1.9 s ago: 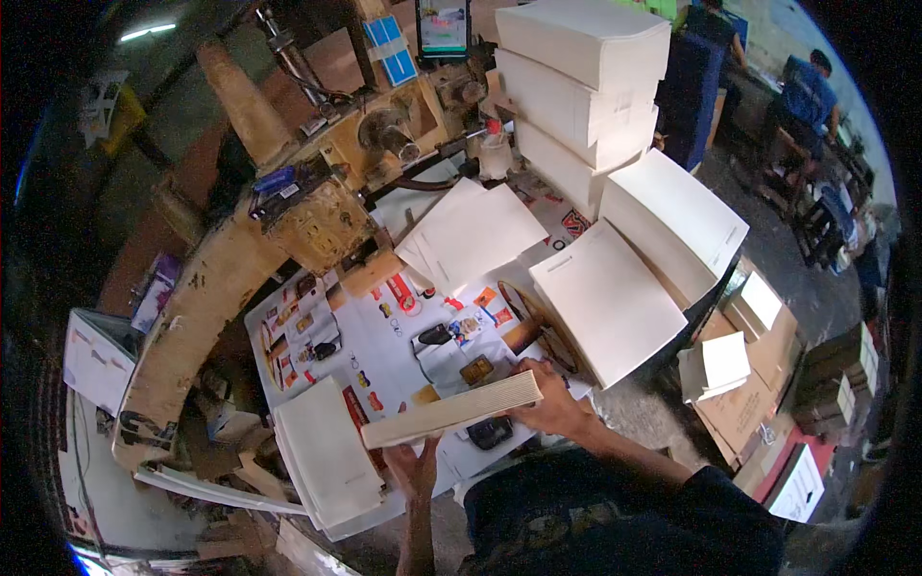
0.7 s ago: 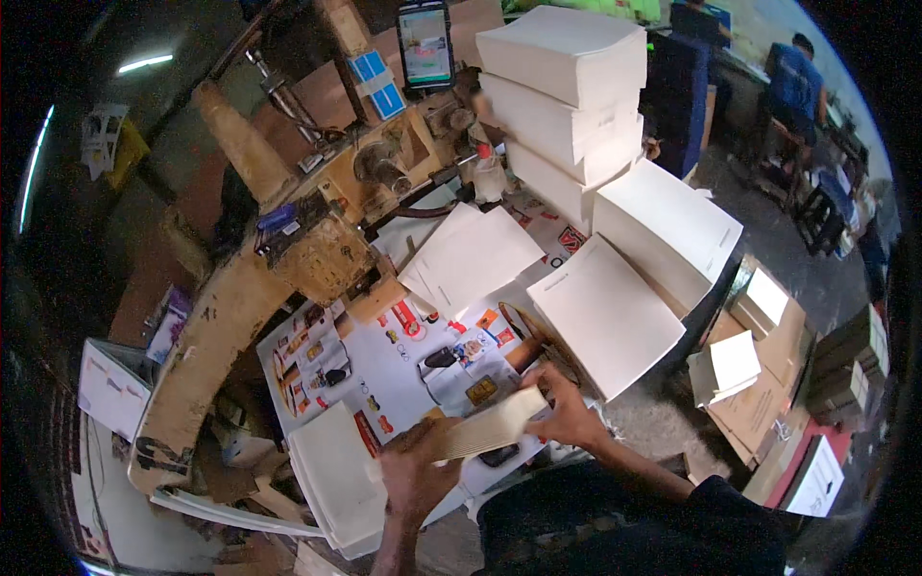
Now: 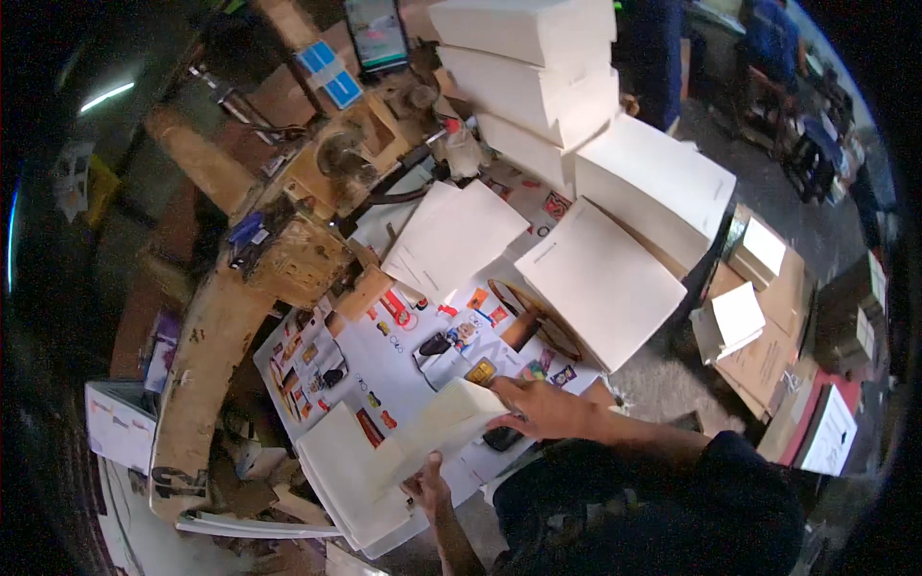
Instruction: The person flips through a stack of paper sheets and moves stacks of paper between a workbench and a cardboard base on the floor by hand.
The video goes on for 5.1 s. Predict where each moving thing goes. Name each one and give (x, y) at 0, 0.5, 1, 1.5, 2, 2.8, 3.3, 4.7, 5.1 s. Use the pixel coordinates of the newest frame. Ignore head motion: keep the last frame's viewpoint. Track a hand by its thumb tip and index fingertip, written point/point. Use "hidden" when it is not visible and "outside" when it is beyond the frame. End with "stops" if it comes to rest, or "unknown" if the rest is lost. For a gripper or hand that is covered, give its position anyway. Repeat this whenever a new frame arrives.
thick stack of cream paper sheets: (599, 284) (599, 284) (599, 284) (582, 295) (590, 366) (479, 409) (459, 400) (466, 385) (467, 378)
thin stack of cream paper sheets: (432, 435) (548, 286) (594, 284) hidden hidden hidden hidden hidden hidden
left hand: (424, 455)/(398, 450) (490, 316)/(492, 298) (547, 249)/(519, 218) (547, 255)/(524, 256) (535, 349)/(522, 337) (410, 426)/(391, 404) (535, 471)/(489, 365) (463, 421)/(438, 336) (478, 407)/(433, 334)
right hand: (495, 425)/(494, 390) (628, 351)/(632, 316) (665, 309)/(679, 289) (628, 329)/(621, 324) (635, 414)/(659, 360) (540, 412)/(524, 329) unknown

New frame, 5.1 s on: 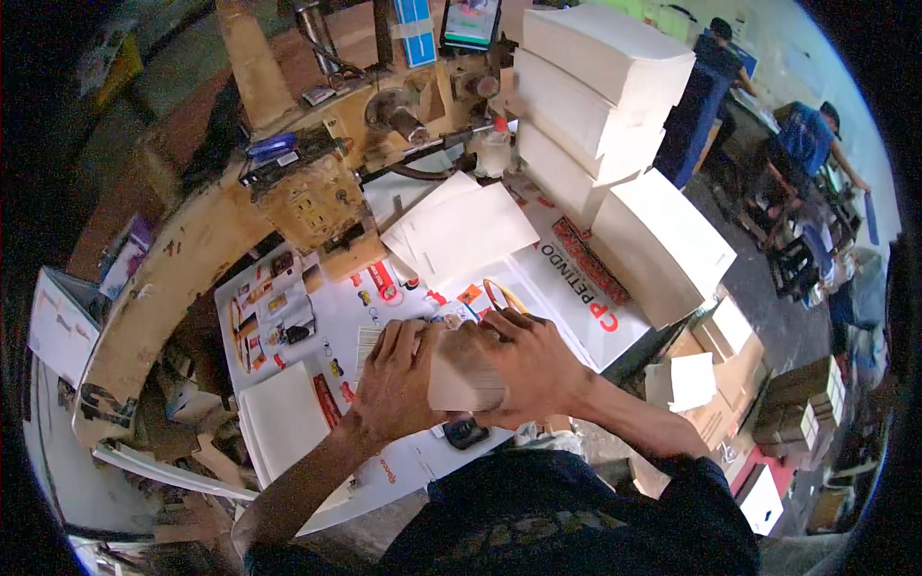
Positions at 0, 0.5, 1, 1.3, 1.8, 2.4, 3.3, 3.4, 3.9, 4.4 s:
thick stack of cream paper sheets: (458, 369) (456, 401) stops
left hand: (457, 401)/(435, 316) (444, 417)/(451, 347) (450, 411)/(463, 346) (454, 416)/(470, 351) (446, 416)/(466, 353) (446, 418)/(465, 356) (451, 426)/(466, 358) stops
right hand: (480, 408)/(469, 323) (495, 458)/(497, 358) (553, 158)/(562, 123) (528, 55)/(524, 21) (528, 37)/(515, 5) (538, 24)/outside (533, 28)/outside (531, 28)/outside (531, 48)/(514, 10) (524, 38)/(507, 6)

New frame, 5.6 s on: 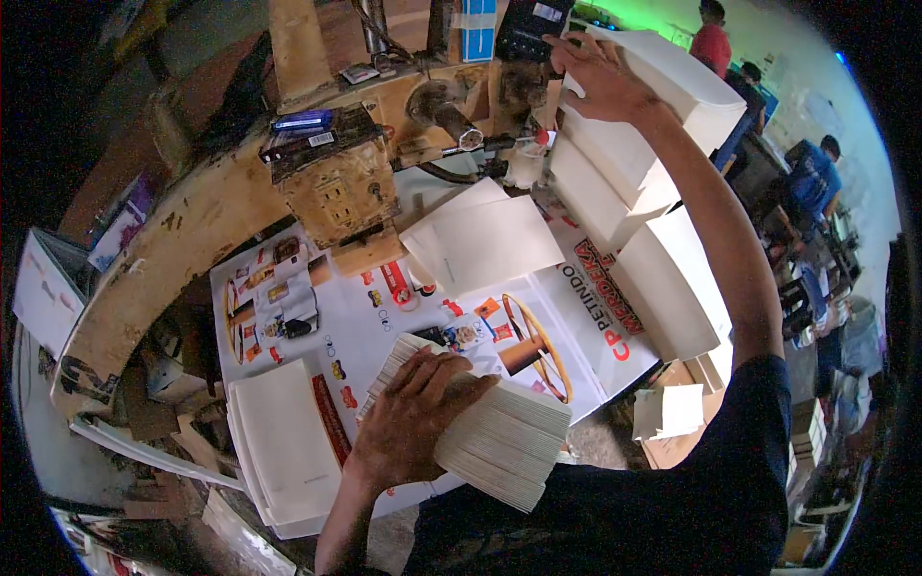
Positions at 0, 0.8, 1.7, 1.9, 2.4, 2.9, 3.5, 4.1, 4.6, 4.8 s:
left hand: (454, 445)/(490, 377) (454, 439)/(490, 374) (460, 440)/(485, 374) (461, 441)/(487, 375) (459, 442)/(486, 373) (458, 441)/(486, 373) (443, 438)/(499, 391) (440, 441)/(494, 394) (437, 434)/(487, 394) (433, 438)/(483, 398)
right hand: (570, 83)/(559, 57) (545, 108)/(530, 74) (580, 59)/(577, 43) (578, 77)/(573, 60) (575, 76)/(567, 52) (542, 208)/(538, 194) (516, 417)/(509, 420) (531, 442)/(517, 404) (541, 427)/(519, 402) (521, 453)/(514, 409)

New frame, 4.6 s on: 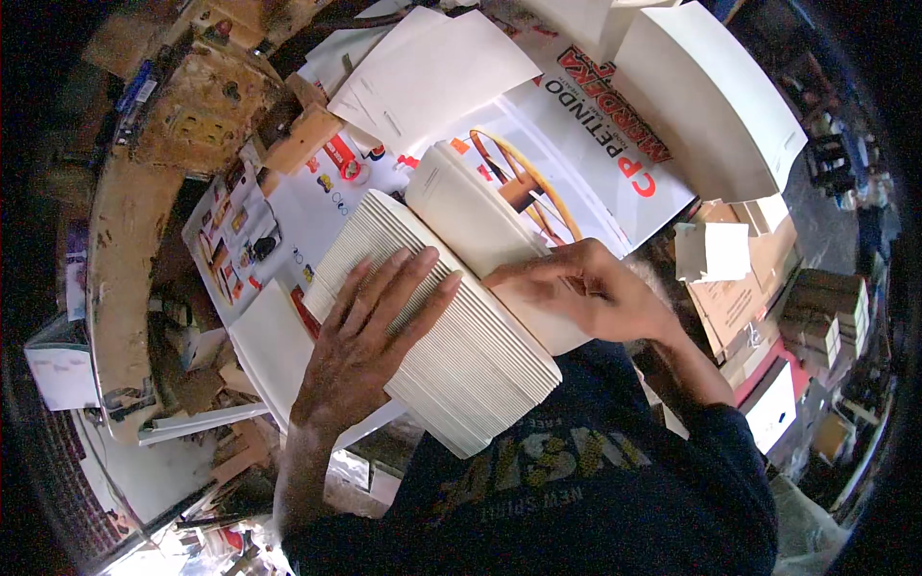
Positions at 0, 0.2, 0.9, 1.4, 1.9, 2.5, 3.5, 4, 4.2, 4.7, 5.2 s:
left hand: (406, 334)/(451, 274) (402, 340)/(446, 281) (387, 345)/(410, 281) (386, 346)/(407, 283) (386, 350)/(400, 285) (378, 351)/(397, 296) (379, 355)/(389, 308) (384, 349)/(398, 307) stops
right hand: (527, 314)/(498, 276) (508, 350)/(493, 286) (495, 361)/(475, 288) (492, 354)/(471, 296) (516, 309)/(481, 261) (507, 332)/(463, 294) (488, 380)/(461, 314) (485, 396)/(458, 339) (487, 388)/(459, 339) (489, 390)/(459, 338) (494, 378)/(464, 337)

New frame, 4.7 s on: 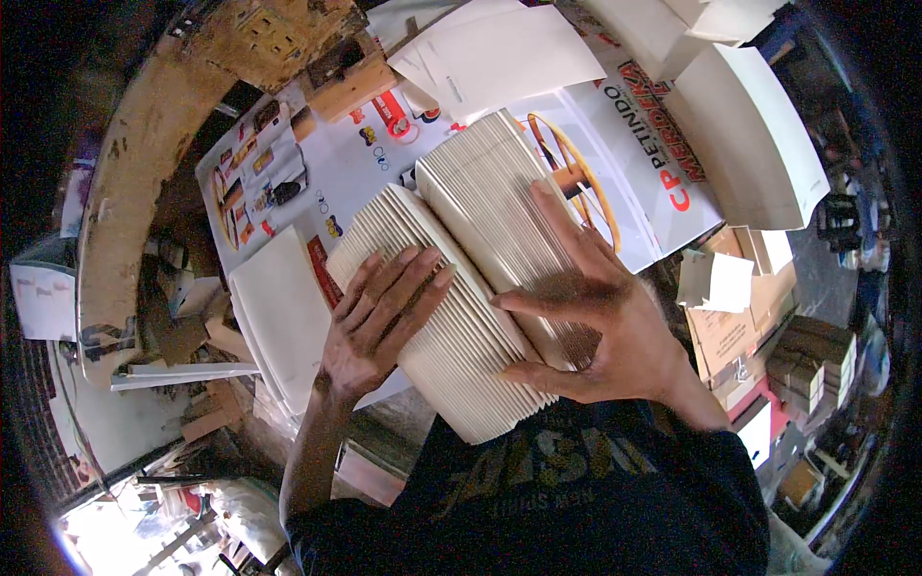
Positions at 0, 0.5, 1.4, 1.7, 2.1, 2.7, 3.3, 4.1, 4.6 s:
thick stack of cream paper sheets: (475, 274) (478, 272) (473, 269) (477, 266) (478, 267) (479, 267) (476, 264) (497, 257) (500, 239)
thin stack of cream paper sheets: hidden hidden hidden hidden hidden hidden (432, 346) (286, 322) (291, 327)
left hand: (417, 313)/(442, 272) (416, 312)/(437, 272) (417, 314)/(433, 277) (418, 318)/(431, 283) (413, 312)/(424, 276) (408, 311)/(418, 277) (406, 314)/(416, 288) (265, 331)/(244, 327) (509, 320)/(438, 241)
right hand: (529, 365)/(511, 304) (534, 354)/(515, 305) (523, 370)/(543, 344) (522, 369)/(536, 331) (518, 375)/(519, 323) (525, 361)/(508, 328) (514, 374)/(491, 279) (556, 333)/(552, 172) (523, 336)/(577, 166)

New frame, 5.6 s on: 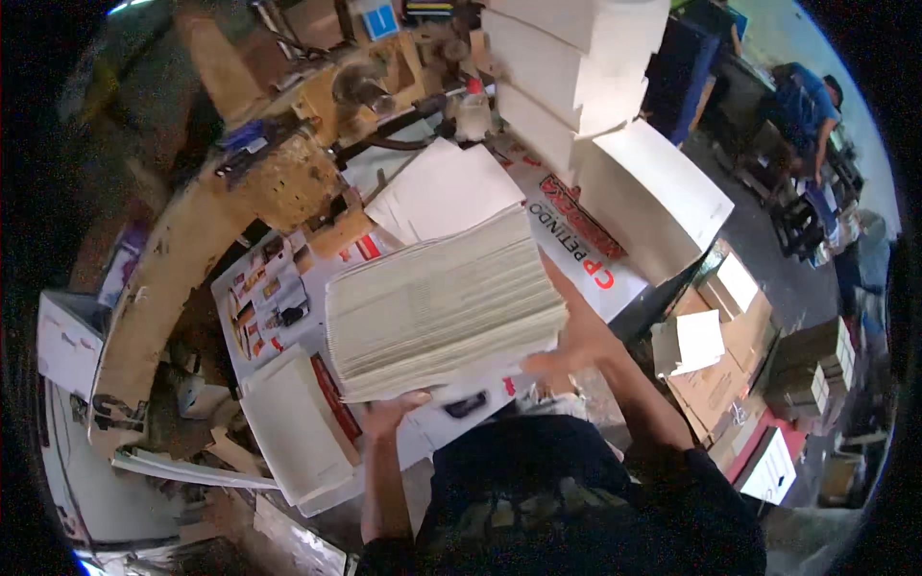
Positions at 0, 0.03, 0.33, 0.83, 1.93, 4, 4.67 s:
thick stack of cream paper sheets: (441, 305) (446, 305) (460, 318) (459, 331) (469, 323) (483, 333) (469, 314)
left hand: (394, 382)/(386, 350) (402, 383)/(390, 351) (442, 395)/(408, 362) (457, 385)/(438, 366) (548, 382)/(494, 228) (393, 375)/(388, 357) (422, 350)/(405, 323)
right hand: (526, 372)/(514, 243) (523, 368)/(512, 249) (547, 342)/(526, 263) (537, 274)/(507, 263) (513, 377)/(499, 279) (532, 347)/(538, 279) (540, 363)/(539, 298)

